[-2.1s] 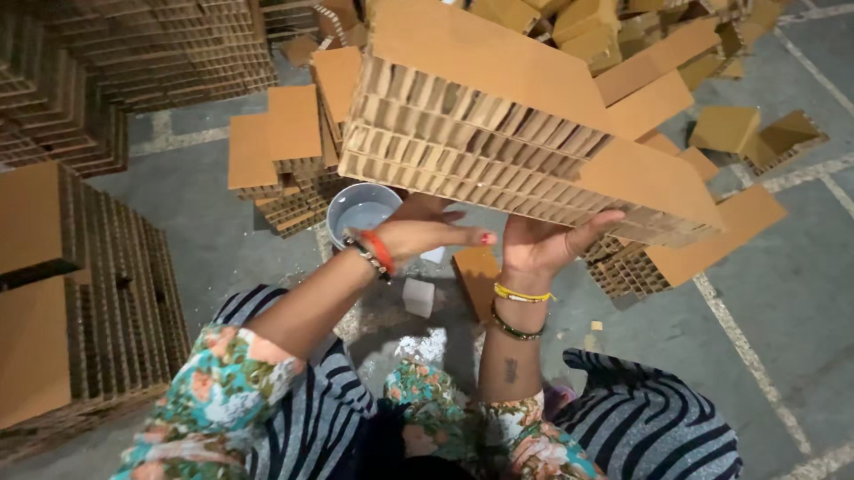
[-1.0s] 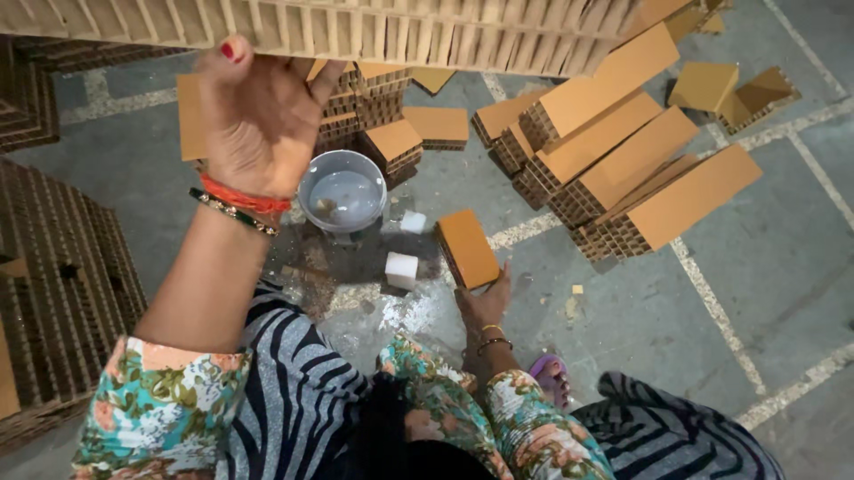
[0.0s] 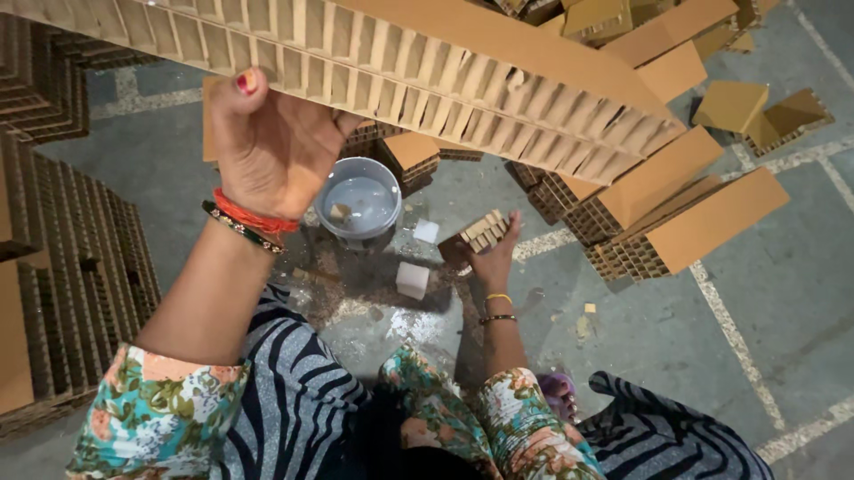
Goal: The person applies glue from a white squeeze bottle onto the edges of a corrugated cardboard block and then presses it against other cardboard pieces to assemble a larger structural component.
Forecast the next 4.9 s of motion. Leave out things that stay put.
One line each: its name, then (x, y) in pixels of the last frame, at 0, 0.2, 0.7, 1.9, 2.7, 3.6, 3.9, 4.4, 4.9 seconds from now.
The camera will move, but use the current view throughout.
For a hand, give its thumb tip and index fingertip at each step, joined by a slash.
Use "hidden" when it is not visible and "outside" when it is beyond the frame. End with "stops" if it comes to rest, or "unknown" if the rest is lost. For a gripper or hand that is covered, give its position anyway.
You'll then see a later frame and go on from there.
long layered honeycomb cardboard assembly: (374, 67) (345, 66) (259, 55) (263, 164) (277, 156) (275, 142) stops
short honeycomb cardboard block: (475, 240) (474, 234) (491, 203) (515, 143) (495, 134) (495, 129) (494, 128) (493, 129) (463, 61)
left hand: (252, 85)/(310, 30) (244, 90)/(299, 30) (225, 103)/(271, 24) (422, 252)/(408, 213) (417, 243)/(402, 201) (417, 234)/(398, 185) (411, 235)/(387, 180) (411, 233)/(389, 181) (383, 201)/(357, 171)
right hand: (458, 246)/(517, 212) (457, 245)/(521, 218) (479, 207)/(499, 198) (553, 211)/(517, 92) (526, 202)/(496, 100) (522, 202)/(498, 97) (520, 198)/(495, 94) (515, 198)/(493, 93) (546, 235)/(522, 152)

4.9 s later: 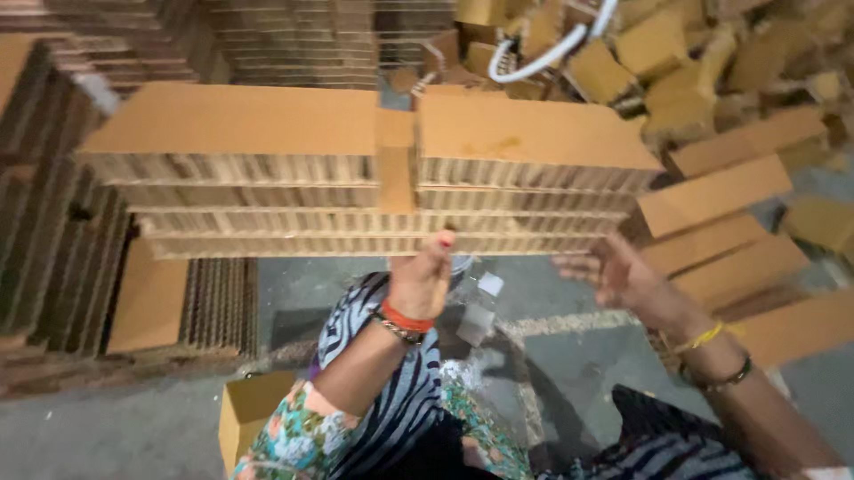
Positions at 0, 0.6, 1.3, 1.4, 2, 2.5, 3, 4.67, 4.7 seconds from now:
long layered honeycomb cardboard assembly: (363, 180) (505, 184) (468, 273) (451, 276) (98, 262) (97, 259) (93, 262) hidden hidden
short honeycomb cardboard block: (531, 140) (638, 162) (570, 208) (551, 207) (111, 129) (93, 163) (88, 162) hidden hidden
left hand: (444, 244)/(426, 215) (420, 293)/(396, 215) (357, 460)/(256, 341) (352, 456)/(243, 361) (144, 400)/outside (146, 350)/(27, 380) (147, 339)/(31, 380) (377, 54)/(361, 2) (377, 54)/(361, 2)
right hand: (590, 298)/(575, 222) (656, 241)/(619, 200) (609, 226)/(592, 232) (592, 233)/(570, 225) (521, 233)/(493, 216) (529, 233)/(494, 224) (535, 233)/(500, 224) (492, 351)/(495, 306) (484, 349)/(488, 303)

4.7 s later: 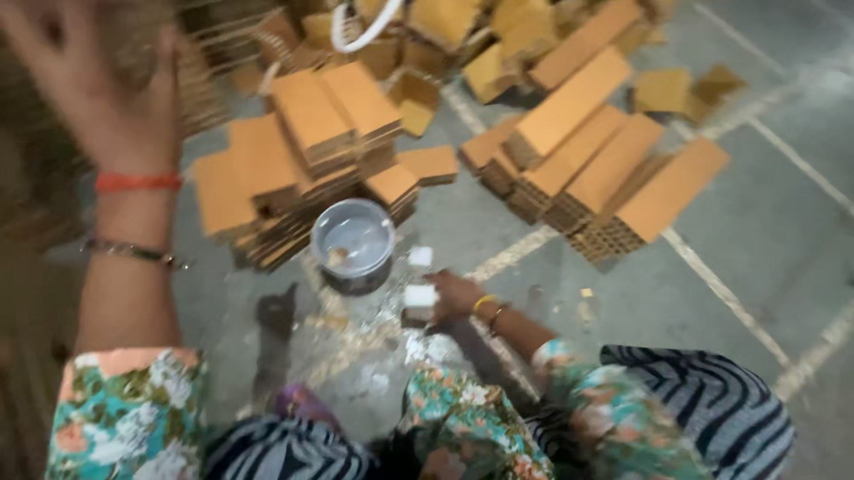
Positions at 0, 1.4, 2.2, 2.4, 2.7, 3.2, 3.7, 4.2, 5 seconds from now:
white foam glue applicator: (420, 303) (420, 216) (333, 216) (353, 197) (354, 215) (391, 184) (400, 101) (428, 54) (440, 53)
two-layer honeycomb cardboard block: hidden (169, 116) (189, 84) (177, 79) (217, 81) (239, 95) (299, 134) (334, 145) (335, 154)
left hand: (159, 70)/(99, 19) (202, 143)/(143, 102) (161, 138)/(196, 95) (133, 126)/(182, 78) (178, 112)/(211, 77) (213, 112)/(245, 92) (274, 138)/(300, 130) (312, 152)/(332, 148) (303, 145)/(327, 137)
right hand: (434, 319)/(423, 275) (412, 228)/(418, 223) (342, 231)/(342, 200) (351, 221)/(351, 201) (360, 239)/(358, 217) (396, 209)/(399, 179) (351, 149)/(361, 129) (365, 104)/(369, 83) (369, 104)/(376, 92)

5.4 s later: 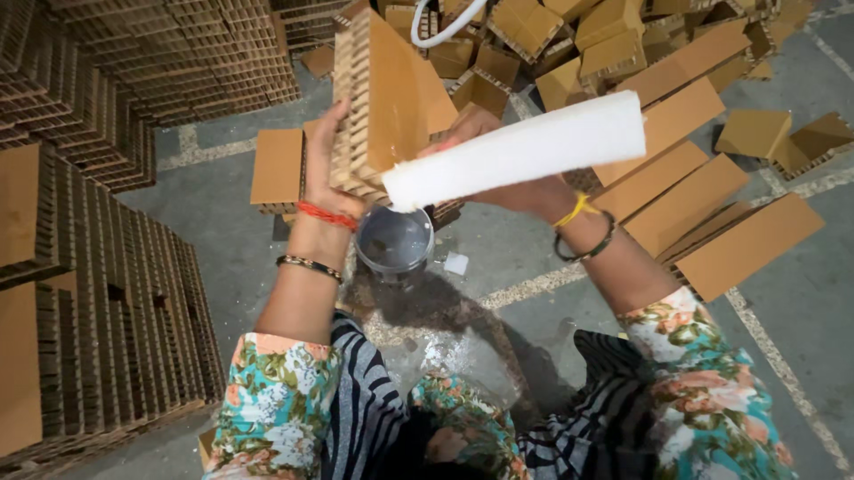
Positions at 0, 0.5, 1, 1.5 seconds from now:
white foam glue applicator: (515, 151) (547, 117) (613, 42) (607, 45)
two-layer honeycomb cardboard block: (379, 109) (430, 132) (453, 134) (442, 147)
left hand: (346, 101)/(375, 93) (400, 118)/(427, 118) (422, 128)/(449, 131) (415, 127)/(441, 126)
right hand: (450, 192)/(443, 155) (458, 155)/(464, 112) (516, 67)/(530, 52) (515, 79)/(526, 59)

